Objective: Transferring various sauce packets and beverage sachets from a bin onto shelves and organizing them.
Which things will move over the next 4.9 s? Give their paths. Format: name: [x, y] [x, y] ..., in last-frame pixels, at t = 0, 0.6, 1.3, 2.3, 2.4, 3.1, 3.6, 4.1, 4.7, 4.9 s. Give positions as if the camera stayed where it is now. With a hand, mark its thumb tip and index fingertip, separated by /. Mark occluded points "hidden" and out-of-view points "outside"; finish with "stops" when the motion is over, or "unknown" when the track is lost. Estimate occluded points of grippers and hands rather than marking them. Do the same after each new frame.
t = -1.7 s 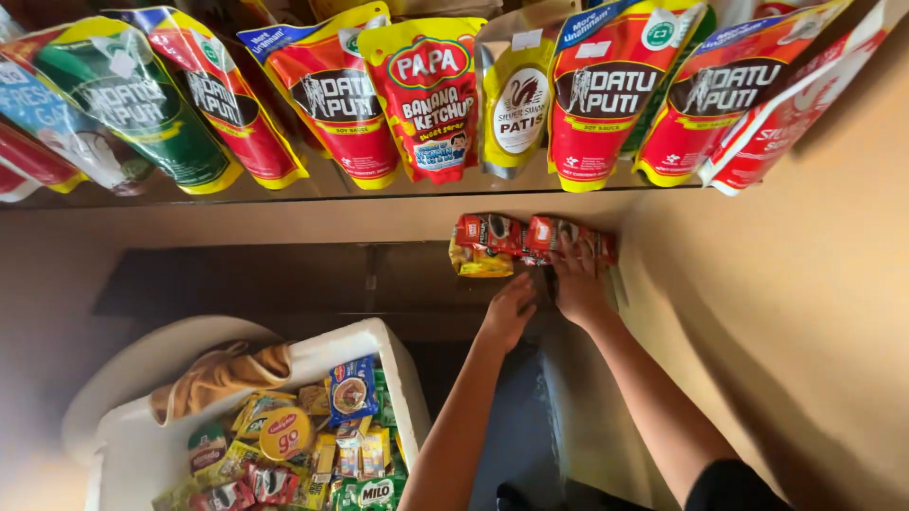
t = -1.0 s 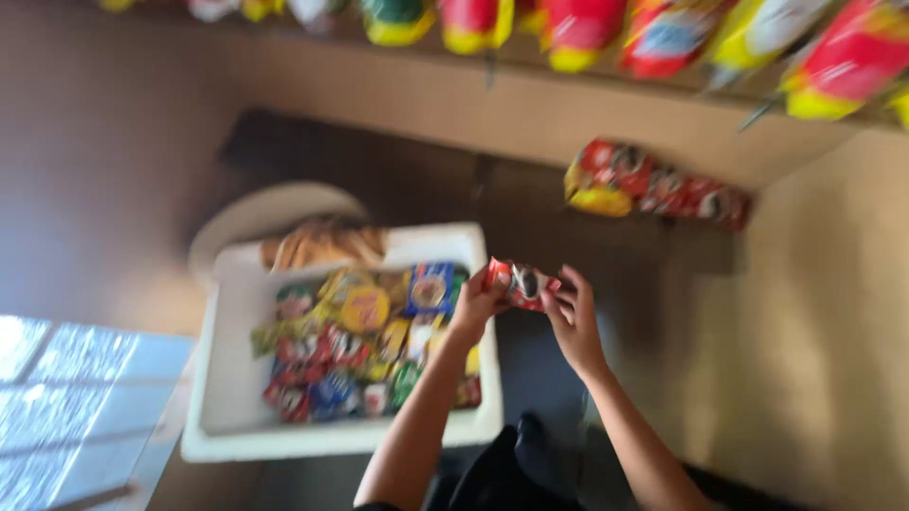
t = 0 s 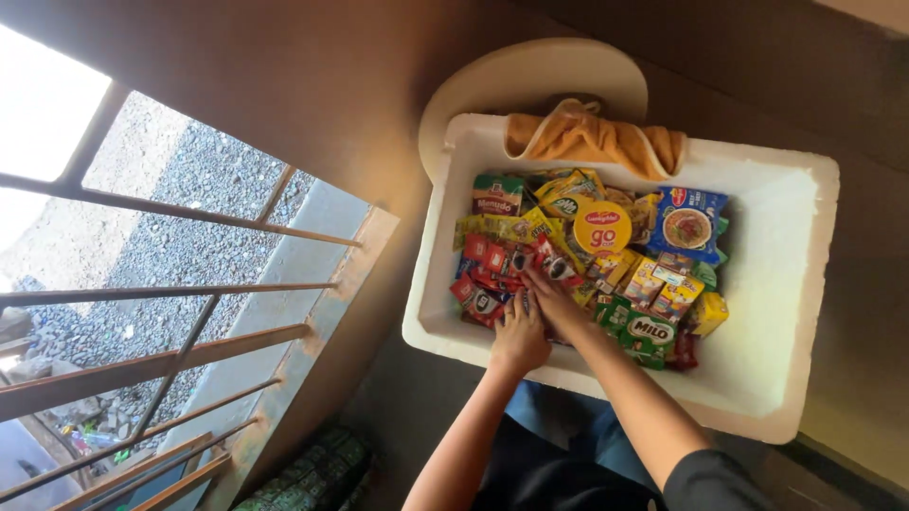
red coffee sachet: [555, 264] [573, 269] [573, 269] [573, 269] [573, 269] hidden hidden hidden hidden hidden
red coffee sachet: outside outside outside [629, 307] [607, 299] [517, 244] [534, 211] [554, 246] stops
left hand: [543, 335]/[527, 292] [752, 298]/[779, 237] outside [591, 309]/[587, 293] [561, 317]/[556, 300] [551, 309]/[545, 289] [546, 313]/[541, 300] [606, 285]/[603, 258] outside outside
right hand: [533, 295]/[521, 271] [759, 311]/[762, 271] outside [642, 295]/[640, 284] [623, 289]/[627, 277] [525, 246]/[525, 228] [555, 261]/[538, 223] [626, 287]/[609, 252] outside outside

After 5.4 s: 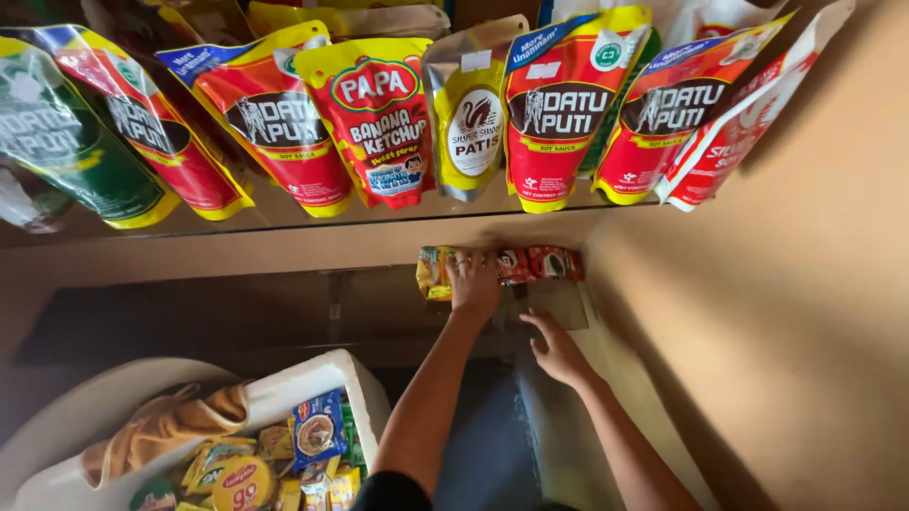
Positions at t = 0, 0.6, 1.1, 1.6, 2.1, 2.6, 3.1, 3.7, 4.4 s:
red coffee sachet: [507, 265] [416, 408] outside outside outside outside outside outside hidden
red coffee sachet: hidden [515, 242] [515, 242] [515, 242] [515, 242] [515, 242] [514, 260] [461, 333] outside
left hand: [493, 275]/[488, 243] [429, 426]/[396, 375] outside outside [319, 503]/[303, 466] [494, 335]/[492, 302] [519, 291]/[514, 268] [458, 378]/[462, 356] outside
right hand: [532, 341]/[523, 316] [457, 381]/[446, 374] outside/[297, 496] outside [326, 489]/[300, 465] [514, 334]/[505, 300] [549, 343]/[537, 311] [508, 332]/[473, 336] [263, 510]/[276, 478]

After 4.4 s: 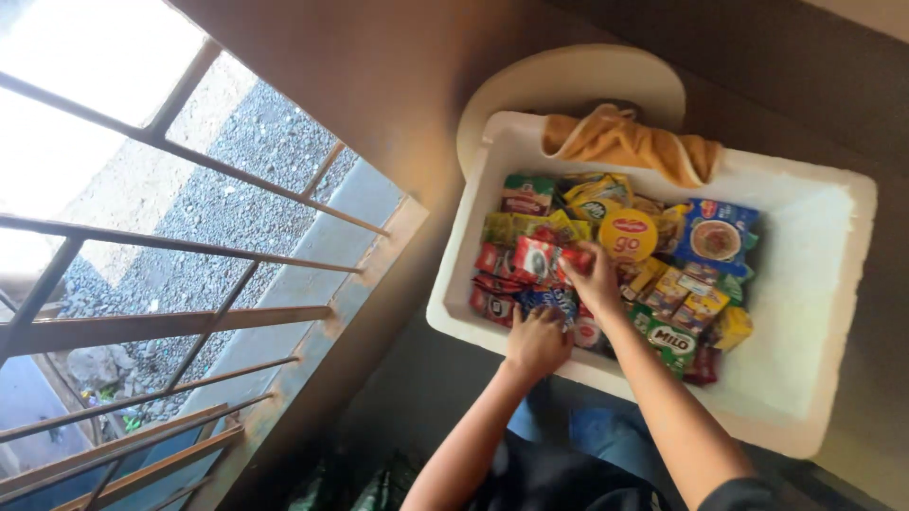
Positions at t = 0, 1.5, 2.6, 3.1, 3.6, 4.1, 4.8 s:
red coffee sachet: outside outside [890, 317] [628, 304] [608, 289] [623, 286] hidden
left hand: [570, 329]/[559, 318] outside [801, 279]/[811, 280] [593, 325]/[581, 317] [581, 341]/[576, 311] [853, 318]/[881, 273] outside
right hand: [562, 261]/[583, 244] outside outside [645, 300]/[655, 288] [596, 309]/[595, 297] [881, 308]/[877, 286] outside

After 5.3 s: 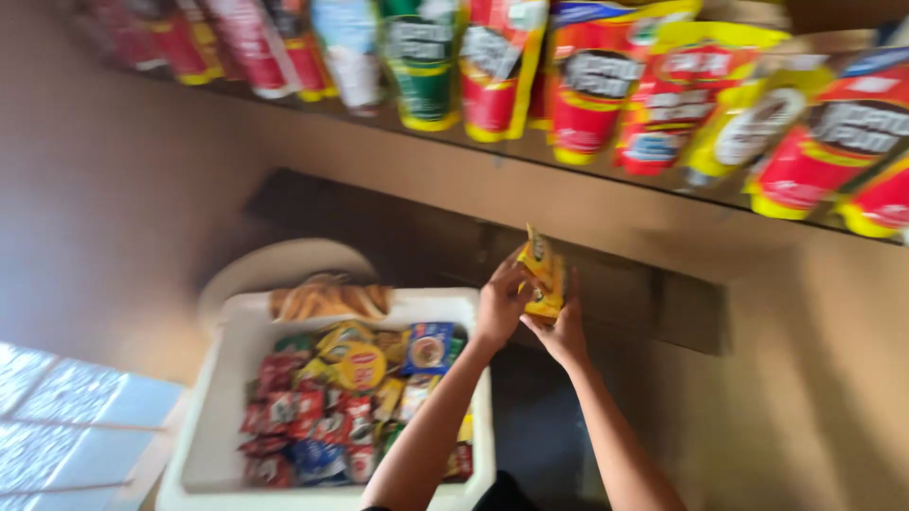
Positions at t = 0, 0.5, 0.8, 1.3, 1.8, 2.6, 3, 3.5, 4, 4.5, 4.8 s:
strip of yellow Tang sachets: [541, 277] [334, 329] [298, 369] [283, 390] [259, 351] [233, 379] [280, 334] [276, 395] [293, 416] [357, 419] [336, 389]
left hand: [535, 284]/[534, 270] [331, 348]/[319, 317] [291, 413]/[280, 386] [321, 448]/[305, 407] [282, 373]/[289, 364] [284, 375]/[262, 343] [328, 397]/[331, 372] [292, 358]/[322, 350] [316, 421]/[310, 351] [335, 423]/[318, 394] [303, 398]/[293, 383]
right hand: [522, 314]/[573, 270] [411, 336]/[413, 315] [384, 370]/[372, 336] [339, 399]/[341, 353] [323, 372]/[337, 348] [293, 344]/[301, 350] [288, 280]/[316, 264] [304, 389]/[298, 394] [385, 396]/[392, 380] [397, 406]/[405, 400] [381, 376]/[397, 376]

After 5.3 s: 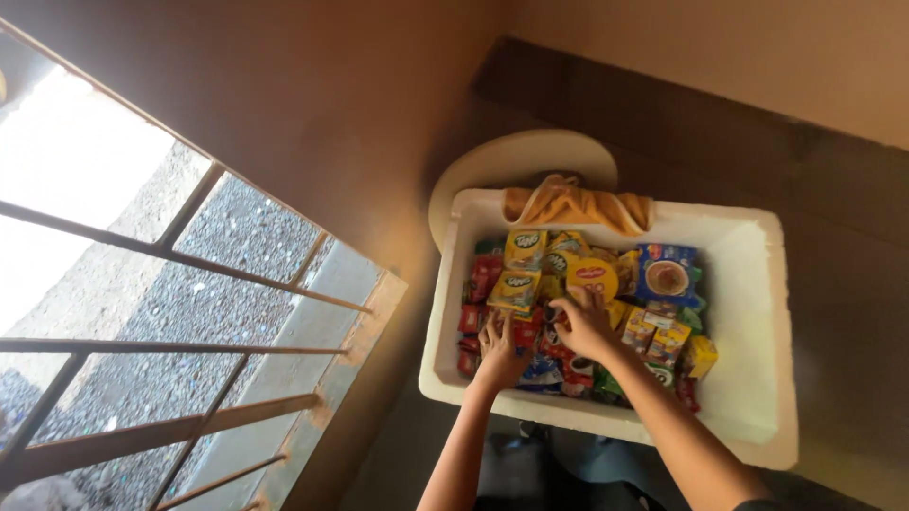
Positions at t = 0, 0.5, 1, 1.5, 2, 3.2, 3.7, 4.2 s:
yellow and red Mang Tomas sauce pouch: hidden outside outside outside outside [594, 356] [529, 299] [534, 300]
round yellow Lady's Choice Go tub: [591, 280] [591, 280] [591, 280] [591, 280] [591, 280] [591, 280] [560, 283] [591, 264]
left hand: [535, 350]/[509, 309] [596, 300]/[572, 244] [603, 157]/[583, 75] [537, 8]/outside [509, 39]/[530, 10] [544, 356]/[546, 340] [540, 357]/[537, 323] [537, 360]/[536, 326]
right hand: [558, 327]/[554, 303] [595, 308]/[596, 266] [624, 171]/[615, 129] outside outside [599, 354]/[603, 340] [567, 311]/[590, 305] [592, 286]/[613, 276]

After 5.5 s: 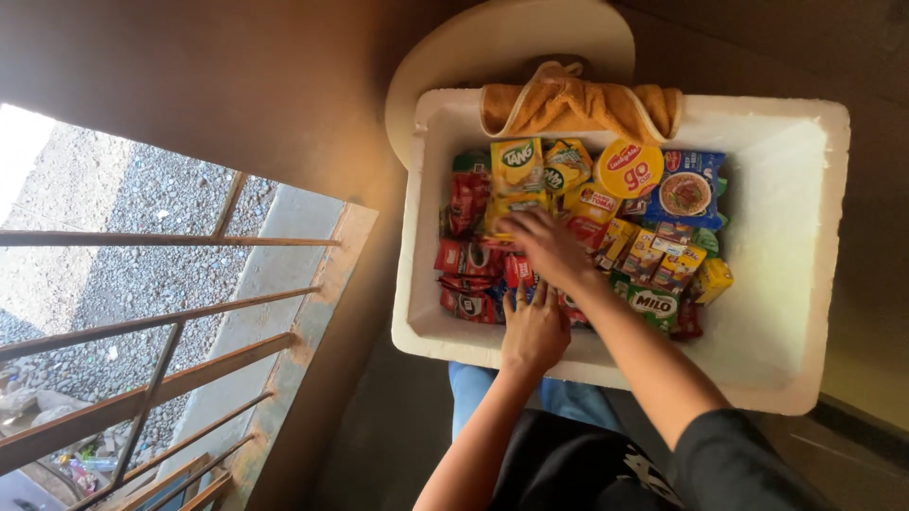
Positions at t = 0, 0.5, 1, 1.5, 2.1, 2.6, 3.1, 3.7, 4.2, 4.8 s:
strip of yellow Tang sachets: [516, 187] [550, 198] [576, 218] stops
white and red Silver Swan soy sauce pouch: hidden hidden hidden hidden hidden hidden hidden hidden [679, 284] [702, 309]
left hand: [562, 311]/[551, 279] [563, 314]/[556, 284] [557, 309]/[551, 313] [551, 310]/[550, 308] [573, 275]/[580, 246] outside outside [714, 108]/[668, 5] [657, 335]/[637, 288] [619, 343]/[621, 328]
right hand: [514, 240]/[499, 222] [566, 275]/[563, 225] [605, 288]/[582, 286] [578, 309]/[550, 290] [611, 233]/[598, 224] outside outside [701, 96]/[698, 26] [654, 299]/[659, 283] [657, 320]/[653, 284]

